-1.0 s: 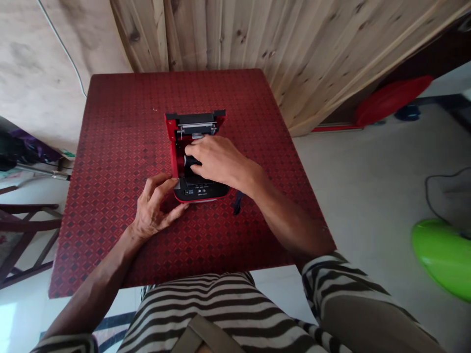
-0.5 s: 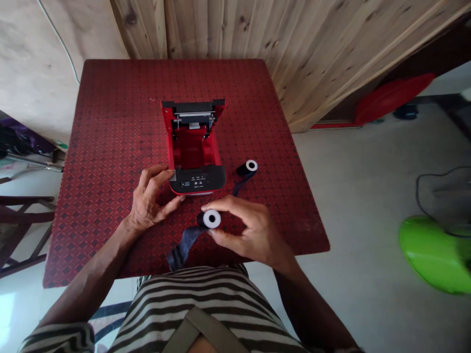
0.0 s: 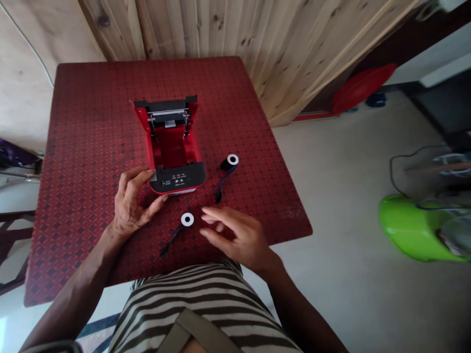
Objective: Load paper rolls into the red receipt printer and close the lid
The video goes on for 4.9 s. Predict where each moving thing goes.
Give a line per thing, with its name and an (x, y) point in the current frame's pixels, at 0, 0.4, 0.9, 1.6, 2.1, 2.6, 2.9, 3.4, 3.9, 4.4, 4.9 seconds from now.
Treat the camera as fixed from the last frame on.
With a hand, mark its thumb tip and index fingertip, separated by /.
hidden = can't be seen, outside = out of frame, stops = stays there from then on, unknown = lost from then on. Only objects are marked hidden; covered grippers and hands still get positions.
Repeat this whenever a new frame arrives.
black paper roll with white core: (230, 162) (231, 160) (176, 155) (171, 153) (173, 157) (168, 159) (169, 158) hidden hidden hidden hidden
left hand: (167, 196)/(153, 171) (166, 195)/(153, 171) (166, 196)/(153, 171) (168, 198)/(154, 172) (167, 199)/(154, 172) (140, 125)/(122, 85) (148, 111)/(150, 94) (158, 165)/(167, 150) (173, 208)/(171, 160) (166, 198)/(154, 169) (164, 196)/(155, 174)
right hand: (207, 226)/(203, 207) (222, 169)/(226, 155) (188, 156)/(172, 154) (180, 149)/(174, 156) (184, 152)/(165, 157) (172, 166)/(170, 171) (173, 164)/(172, 170) (184, 172)/(175, 176) (185, 175)/(175, 175) (213, 164)/(206, 161) (206, 172)/(196, 170)

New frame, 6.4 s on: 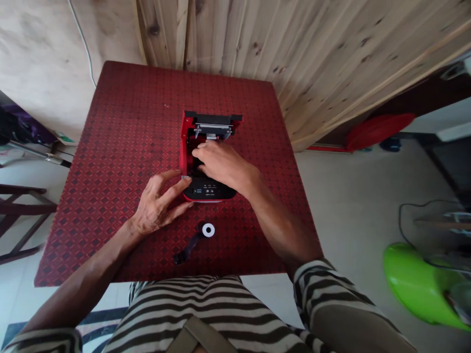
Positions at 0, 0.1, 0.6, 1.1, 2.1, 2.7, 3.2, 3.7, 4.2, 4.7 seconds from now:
black paper roll with white core: (207, 229) (207, 229) (207, 229) (207, 229) (208, 162) (204, 163) (205, 167) hidden hidden hidden
black paper roll with white core: (199, 160) (200, 160) (260, 154) (249, 162) stops
left hand: (190, 203)/(190, 179) (189, 203)/(190, 179) (190, 202)/(189, 178) (191, 203)/(189, 177) (191, 204)/(190, 178) (190, 204)/(190, 179) (186, 186)/(186, 149) (200, 172)/(210, 156) (199, 209)/(206, 172) (196, 203)/(193, 173)
right hand: (202, 163)/(197, 162) (200, 163)/(196, 159) (256, 160)/(262, 150) (256, 177)/(264, 164) (207, 168)/(199, 158) (198, 162)/(195, 165) (209, 179)/(200, 183) (209, 191)/(195, 192) (209, 189)/(200, 188) (232, 197)/(244, 174)

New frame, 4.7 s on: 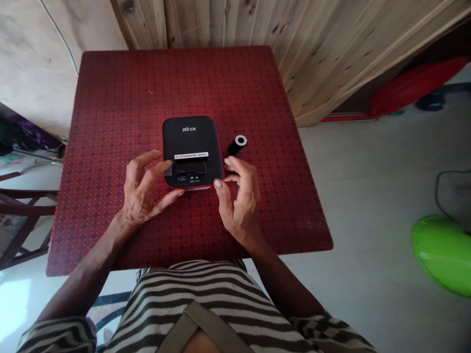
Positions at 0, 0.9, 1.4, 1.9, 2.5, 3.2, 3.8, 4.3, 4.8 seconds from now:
black paper roll with white core: hidden hidden (192, 148) (187, 148) (210, 145) (218, 208) stops
black paper roll with white core: (238, 144) (238, 144) (238, 144) (238, 144) (238, 144) (238, 144) (244, 143) (188, 148) (190, 152)
right hand: (217, 182)/(226, 156) (207, 187)/(218, 163) (214, 186)/(220, 163) (189, 139)/(184, 146) (210, 153)/(199, 145) (229, 210)/(228, 190) (242, 152)/(238, 139) (200, 146)/(185, 147) (195, 147)/(185, 151)

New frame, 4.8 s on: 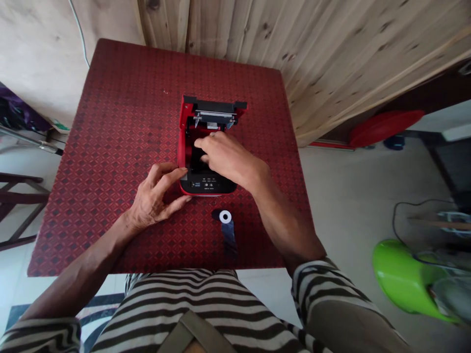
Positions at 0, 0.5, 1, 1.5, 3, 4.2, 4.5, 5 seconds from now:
black paper roll with white core: (201, 157) (205, 158) (207, 169) hidden hidden (198, 149) (213, 147) (246, 160)
left hand: (189, 197)/(188, 169) (194, 135)/(186, 93) (204, 151)/(211, 139) (200, 207)/(203, 164) (190, 193)/(188, 172) stops
right hand: (208, 152)/(196, 154) (208, 167)/(204, 171) (218, 180)/(204, 184) (217, 180)/(206, 182) (233, 159)/(222, 168) (202, 146)/(194, 151) (211, 151)/(205, 147) (238, 164)/(242, 155)

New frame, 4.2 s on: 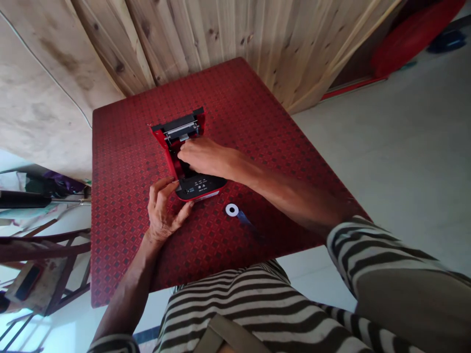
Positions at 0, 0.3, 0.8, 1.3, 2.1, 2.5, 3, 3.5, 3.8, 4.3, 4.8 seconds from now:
black paper roll with white core: (231, 210) (231, 210) (231, 210) (231, 210) (193, 163) (194, 167) (191, 169) (191, 169) (192, 170) (193, 170) hidden
black paper roll with white core: (187, 163) (190, 158) (233, 154) stops
left hand: (192, 200)/(178, 183) (192, 201)/(178, 183) (193, 202)/(179, 183) (195, 203)/(181, 183) (195, 204)/(180, 185) (196, 205)/(181, 185) (194, 205)/(180, 184) (184, 193)/(179, 178) (178, 176)/(172, 161) (164, 141)/(174, 127) (185, 181)/(191, 177)
right hand: (190, 159)/(186, 165) (193, 162)/(187, 160) (230, 160)/(231, 151) (246, 209)/(233, 198) (197, 167)/(190, 169) (191, 163)/(194, 169) (197, 185)/(194, 185) (197, 174)/(191, 177) (193, 164)/(187, 169) (207, 190)/(191, 194) (209, 187)/(194, 192)

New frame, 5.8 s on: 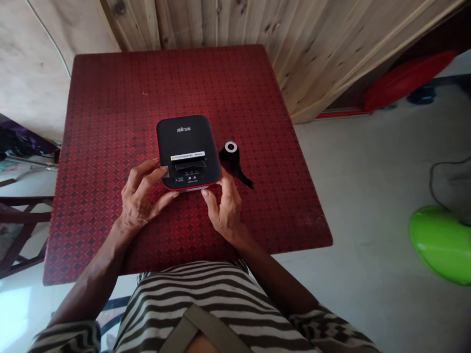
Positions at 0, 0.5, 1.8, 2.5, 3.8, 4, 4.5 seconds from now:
black paper roll with white core: hidden hidden (183, 153) (225, 208) (213, 211) stops
black paper roll with white core: (230, 150) (230, 150) (230, 150) (230, 150) (273, 138) (199, 150) (190, 153)
right hand: (206, 190)/(213, 165) (206, 189)/(211, 169) (187, 150)/(181, 151) (230, 215)/(218, 202) (248, 155)/(237, 129) (203, 158)/(191, 148) (191, 150)/(184, 150)

